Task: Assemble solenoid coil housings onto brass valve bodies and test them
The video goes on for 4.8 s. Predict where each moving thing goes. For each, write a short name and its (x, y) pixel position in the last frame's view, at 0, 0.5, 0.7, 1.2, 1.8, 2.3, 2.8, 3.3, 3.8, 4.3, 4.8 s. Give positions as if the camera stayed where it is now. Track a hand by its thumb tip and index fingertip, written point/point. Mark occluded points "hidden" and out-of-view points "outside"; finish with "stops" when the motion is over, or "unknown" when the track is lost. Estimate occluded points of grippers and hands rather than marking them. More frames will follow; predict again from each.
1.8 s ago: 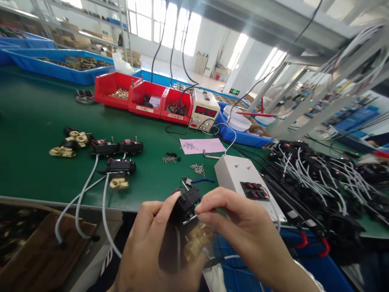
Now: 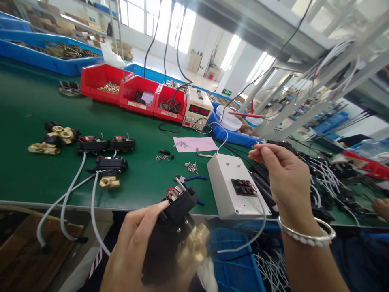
black actuator on brass valve with cable: (184, 219) (175, 197) (173, 198) (173, 199) (167, 195) (166, 195) (165, 195) (166, 195) (167, 197) (170, 195) (173, 196)
blue-handled cutting pliers: (192, 180) (192, 180) (192, 180) (192, 180) (192, 180) (188, 198) (275, 159) (214, 183) (198, 186) (256, 161) (189, 198)
small metal retaining pin: (253, 148) (175, 196) (173, 196) hidden hidden hidden hidden hidden hidden hidden hidden
left hand: (181, 245)/(163, 205) (175, 212)/(166, 182) (176, 213)/(167, 182) (176, 215)/(171, 183) (167, 211)/(160, 179) (166, 211)/(160, 179) (166, 212)/(162, 180) (167, 212)/(163, 180) (168, 212)/(165, 181) (171, 213)/(168, 181) (174, 212)/(170, 180)
right hand: (259, 149)/(255, 148) (186, 191)/(180, 197) (182, 191)/(175, 197) (180, 192)/(175, 201) (191, 199)/(193, 170) (198, 212)/(194, 197) (235, 164)/(250, 158) (208, 184)/(206, 176) (207, 185)/(199, 182) (219, 169)/(219, 168) (207, 191)/(196, 193)

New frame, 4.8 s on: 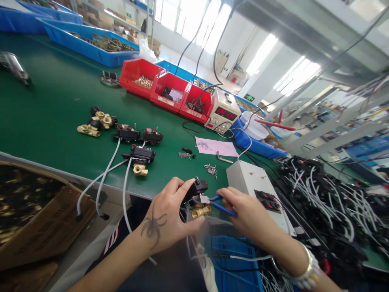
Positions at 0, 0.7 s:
blue-handled cutting pliers: (215, 202) (242, 191)
left hand: (197, 213)/(197, 180) (199, 210)/(192, 197)
right hand: (232, 199)/(221, 198) (236, 194)/(234, 189)

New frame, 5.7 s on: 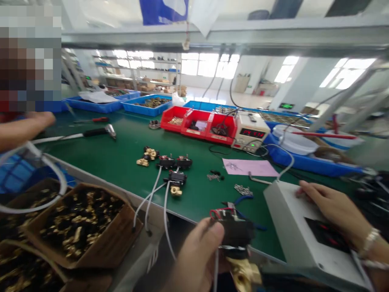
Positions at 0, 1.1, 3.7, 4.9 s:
black actuator on brass valve with cable: (234, 239) (237, 249) (217, 245) (225, 250)
left hand: (224, 221)/(233, 220) (225, 228)/(234, 233) (205, 219)/(232, 238) (196, 215)/(265, 272)
right hand: (301, 175)/(297, 194) (299, 181)/(297, 197) (288, 188)/(292, 193) (292, 191)/(294, 192)

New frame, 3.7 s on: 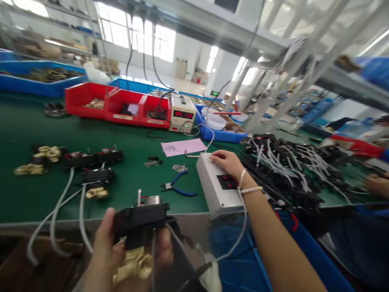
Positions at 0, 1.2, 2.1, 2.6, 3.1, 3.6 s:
black actuator on brass valve with cable: (140, 230) (131, 235) (143, 239) (132, 235) (137, 226) (155, 233)
left hand: (125, 210)/(155, 215) (102, 212)/(163, 235) (115, 222)/(154, 272) (103, 218)/(162, 228) (116, 212)/(163, 219) (161, 256)/(134, 198)

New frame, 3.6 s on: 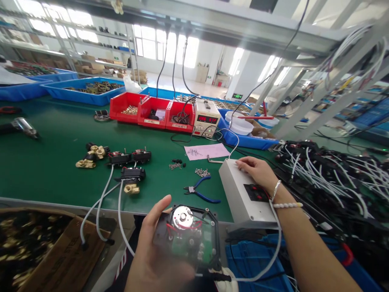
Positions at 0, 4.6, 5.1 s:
right hand: (235, 162)/(236, 165) outside unknown

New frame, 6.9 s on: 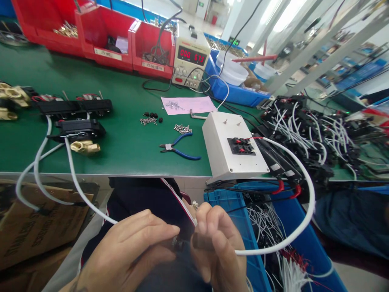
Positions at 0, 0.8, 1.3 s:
white test cable with black connector: (309, 215) (299, 223) (277, 214)
left hand: (170, 250)/(176, 236) (170, 239)/(172, 227) (169, 239)/(174, 227)
right hand: (219, 230)/(210, 233) (184, 261)/(185, 244) (210, 233)/(185, 222)

